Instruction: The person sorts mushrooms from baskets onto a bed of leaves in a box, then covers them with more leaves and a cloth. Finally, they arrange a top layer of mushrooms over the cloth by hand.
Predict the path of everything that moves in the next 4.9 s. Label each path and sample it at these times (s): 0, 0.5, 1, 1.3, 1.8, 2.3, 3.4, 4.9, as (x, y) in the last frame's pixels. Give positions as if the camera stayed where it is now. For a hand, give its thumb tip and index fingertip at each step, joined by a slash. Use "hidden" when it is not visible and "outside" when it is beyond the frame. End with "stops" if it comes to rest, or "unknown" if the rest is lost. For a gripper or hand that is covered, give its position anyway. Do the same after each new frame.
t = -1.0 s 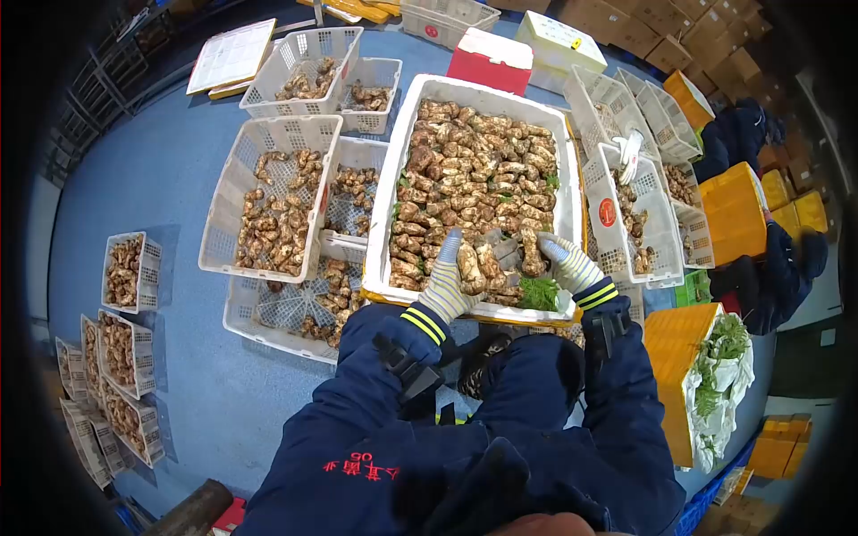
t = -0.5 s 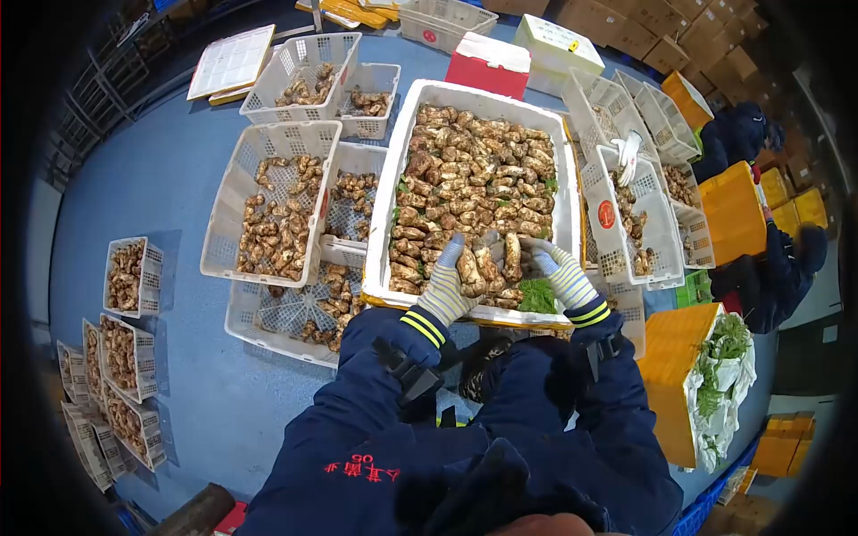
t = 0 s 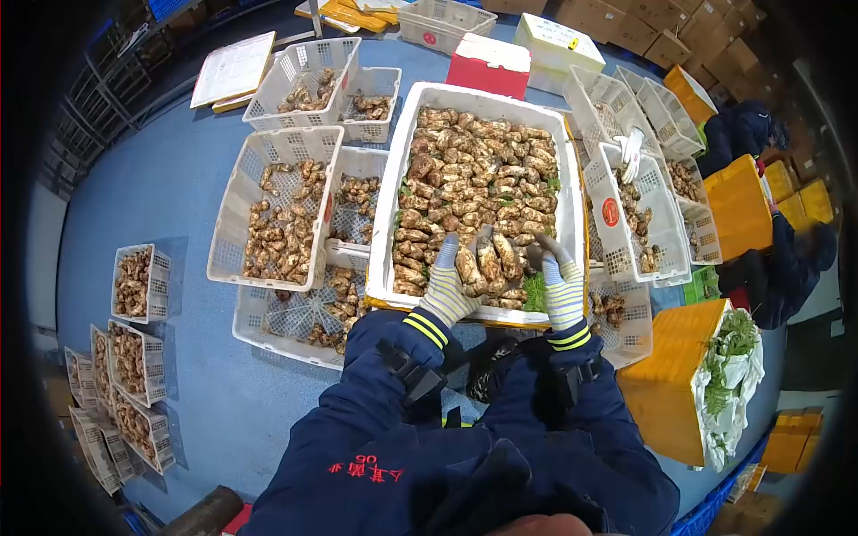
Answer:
bunch of brown and cream mushrooms: (477, 265) (499, 259) (604, 283) (584, 330) hidden hidden hidden hidden
long brown and cream mushroom: (507, 256) (506, 254) (613, 271) hidden hidden hidden hidden hidden
brown mushroom: hidden hidden hidden hidden hidden (344, 245) (346, 274) hidden
left hand: (449, 232)/(491, 230) (504, 271)/(496, 236) (480, 256)/(481, 240) (463, 254)/(458, 242) (480, 264)/(473, 232) (347, 265)/(333, 222) (333, 267)/(340, 266) (451, 274)/(437, 242)
right hand: (546, 253)/(542, 238) (481, 280)/(514, 242) (622, 283)/(607, 263) (596, 316)/(593, 319) (616, 302)/(615, 300) (512, 288)/(509, 282) (498, 296)/(502, 297) (492, 293)/(498, 274)

